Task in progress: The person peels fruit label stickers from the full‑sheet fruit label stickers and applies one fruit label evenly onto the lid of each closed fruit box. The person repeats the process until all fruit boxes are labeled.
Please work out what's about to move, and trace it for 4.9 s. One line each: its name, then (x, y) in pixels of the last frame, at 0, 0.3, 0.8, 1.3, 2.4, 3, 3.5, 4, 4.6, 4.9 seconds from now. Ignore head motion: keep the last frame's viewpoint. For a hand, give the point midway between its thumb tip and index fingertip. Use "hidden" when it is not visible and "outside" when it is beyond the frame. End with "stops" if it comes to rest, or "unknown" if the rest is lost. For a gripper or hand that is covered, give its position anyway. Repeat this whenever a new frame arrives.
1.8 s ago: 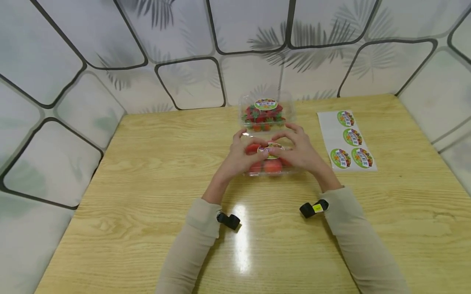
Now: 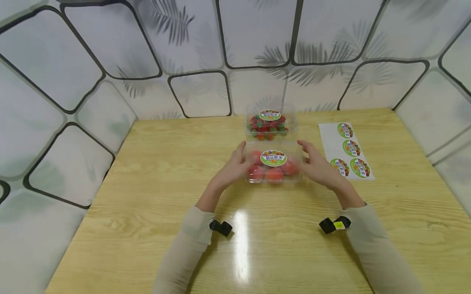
clear plastic box of pink-red fruit: (272, 163) (273, 162) (273, 163) (275, 163) (271, 163) (264, 162) (259, 161) (253, 161) (245, 163) (242, 163)
left hand: (251, 147) (252, 153) (251, 154) (253, 161) (250, 161) (244, 162) (238, 161) (233, 162) (226, 164) (222, 165)
right hand: (294, 148) (293, 152) (296, 154) (295, 162) (292, 159) (285, 159) (277, 159) (271, 159) (265, 159) (261, 160)

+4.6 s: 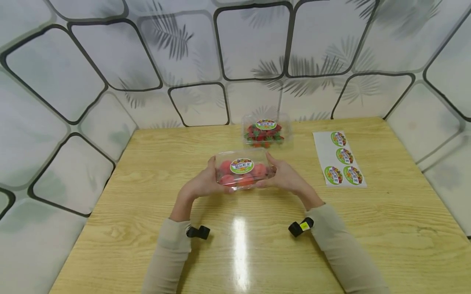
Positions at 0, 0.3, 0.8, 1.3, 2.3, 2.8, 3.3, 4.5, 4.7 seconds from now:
clear plastic box of pink-red fruit: (242, 170) (239, 170) (233, 170) (228, 169) (216, 164) (214, 160) (213, 156) (210, 148) (210, 147)
left hand: (224, 171) (220, 172) (216, 172) (211, 172) (198, 166) (196, 163) (195, 159) (193, 152) (192, 152)
right hand: (261, 166) (257, 167) (251, 166) (246, 165) (234, 161) (232, 158) (231, 153) (227, 148) (226, 148)

